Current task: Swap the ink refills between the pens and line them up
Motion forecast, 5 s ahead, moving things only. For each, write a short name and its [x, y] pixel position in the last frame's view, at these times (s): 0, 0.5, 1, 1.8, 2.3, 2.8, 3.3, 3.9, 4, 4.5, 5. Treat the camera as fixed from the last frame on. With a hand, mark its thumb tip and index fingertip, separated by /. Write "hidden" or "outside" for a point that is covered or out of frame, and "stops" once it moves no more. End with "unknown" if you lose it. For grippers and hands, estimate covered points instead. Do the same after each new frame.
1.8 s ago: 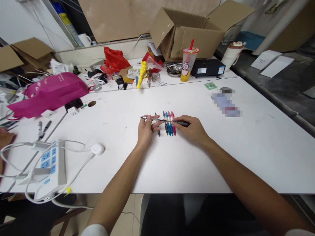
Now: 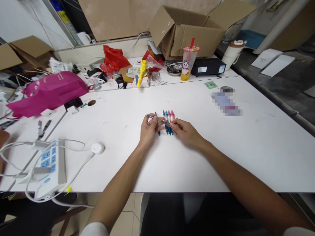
black gel pen: [157, 125] [157, 125] [157, 125] [157, 125] [157, 125] [154, 121] [153, 118] [163, 120] stops
left hand: [158, 115]/[156, 117] [158, 116]/[156, 117] [157, 116]/[151, 113] [157, 116]/[151, 112] [156, 120]/[158, 118] [155, 125]/[155, 122] [157, 119]/[154, 119] [157, 115]/[155, 117] [157, 114]/[155, 117] [155, 113]/[154, 117] [153, 114]/[154, 117]
right hand: [169, 125]/[170, 127] [168, 127]/[170, 132] [172, 123]/[168, 125] [167, 136]/[162, 129] [163, 134]/[159, 128] [162, 133]/[159, 131] [162, 132]/[161, 125] [167, 126]/[166, 130] [167, 126]/[165, 127] [170, 124]/[169, 118] [170, 124]/[168, 120]

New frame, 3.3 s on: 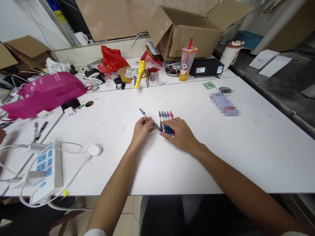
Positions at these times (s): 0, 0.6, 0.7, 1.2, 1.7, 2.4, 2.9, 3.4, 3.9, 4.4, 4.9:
black gel pen: [151, 121] [161, 123] [161, 123] [160, 121] [159, 122] [160, 121] [164, 123] [161, 124] [160, 122] [158, 121] [156, 122]
left hand: [155, 120]/[153, 120] [156, 116]/[154, 118] [155, 116]/[153, 118] [153, 115]/[153, 118] [151, 115]/[153, 118] [158, 122]/[150, 111] [158, 127]/[165, 123] [157, 126]/[160, 124] [152, 125]/[161, 120] [152, 124]/[160, 119] [158, 123]/[154, 114]
right hand: [160, 134]/[159, 126] [166, 127]/[165, 132] [166, 128]/[164, 129] [169, 125]/[167, 119] [168, 126]/[166, 121] [172, 121]/[170, 124] [171, 123]/[172, 122] [173, 124]/[170, 123] [178, 119]/[176, 119] [184, 116]/[182, 114] [175, 119]/[175, 121]

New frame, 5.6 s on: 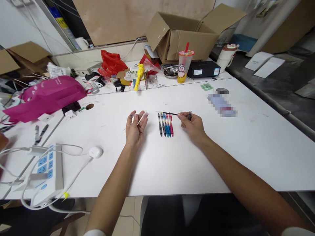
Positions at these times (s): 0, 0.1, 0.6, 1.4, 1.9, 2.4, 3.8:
black gel pen: [141, 120] [140, 121] [140, 117] [155, 120] [154, 119] [156, 120] [160, 122]
left hand: [136, 113]/[135, 113] [137, 114]/[136, 113] [142, 116]/[140, 115] [151, 118]/[150, 119] [147, 117]/[145, 117] [150, 118]/[148, 118] [155, 120]/[154, 120]
right hand: [178, 115]/[179, 117] [177, 115]/[178, 118] [175, 117]/[176, 119] [169, 122]/[171, 126] [172, 123]/[170, 121] [170, 125]/[168, 124] [170, 125]/[168, 123]

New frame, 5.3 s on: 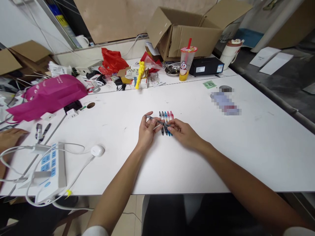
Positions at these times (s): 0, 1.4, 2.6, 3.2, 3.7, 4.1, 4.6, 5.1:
black gel pen: [159, 122] [158, 122] [156, 126] [158, 119] [156, 124] stops
left hand: [157, 119]/[153, 115] [157, 119]/[154, 116] [156, 118]/[152, 117] [158, 114]/[156, 112] [154, 115]/[148, 109] [154, 119]/[152, 114] [155, 118]/[156, 114] [155, 115]/[156, 114]
right hand: [168, 128]/[168, 128] [165, 132]/[165, 136] [162, 136]/[158, 128] [163, 130]/[166, 140] [166, 128]/[164, 128] [164, 137]/[163, 123] [166, 137]/[162, 123] [166, 138]/[161, 121]

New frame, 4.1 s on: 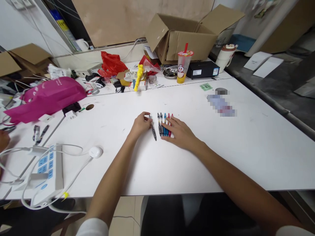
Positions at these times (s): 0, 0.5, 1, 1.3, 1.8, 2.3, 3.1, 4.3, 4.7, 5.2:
black gel pen: [159, 125] [159, 125] [159, 125] [159, 125] [159, 125] [159, 114] [157, 122] [157, 123] [152, 121] [152, 121]
left hand: [152, 120]/[151, 115] [153, 120]/[154, 115] [153, 117]/[154, 115] [153, 121]/[154, 121] [154, 125]/[157, 124] [149, 116]/[154, 118] [151, 114]/[152, 117] [148, 116]/[149, 120] [140, 115]/[142, 119] [144, 114]/[146, 118]
right hand: [162, 138]/[161, 124] [164, 138]/[160, 124] [164, 139]/[159, 122] [161, 136]/[156, 130] [160, 134]/[155, 132] [170, 126]/[164, 123] [165, 126]/[164, 124] [167, 126]/[164, 123] [172, 122]/[171, 120] [168, 125]/[167, 124]

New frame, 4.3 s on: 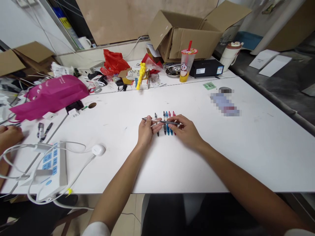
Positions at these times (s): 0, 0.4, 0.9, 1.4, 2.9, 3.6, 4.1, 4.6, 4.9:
black gel pen: [159, 121] [155, 119] [155, 120] [152, 118] [159, 121] stops
left hand: [150, 114]/[152, 119] [142, 113]/[145, 118] [147, 112]/[149, 117] [140, 111]/[143, 115] [151, 114]/[152, 118] [160, 116]/[160, 120] [157, 115]/[156, 119] [155, 115]/[155, 119] [154, 114]/[154, 118]
right hand: [169, 125]/[167, 122] [174, 121]/[174, 119] [171, 124]/[169, 123] [174, 119]/[174, 125] [173, 123]/[171, 122] [169, 126]/[169, 125] [170, 125]/[169, 124] [169, 127]/[170, 126] [170, 126]/[170, 127]

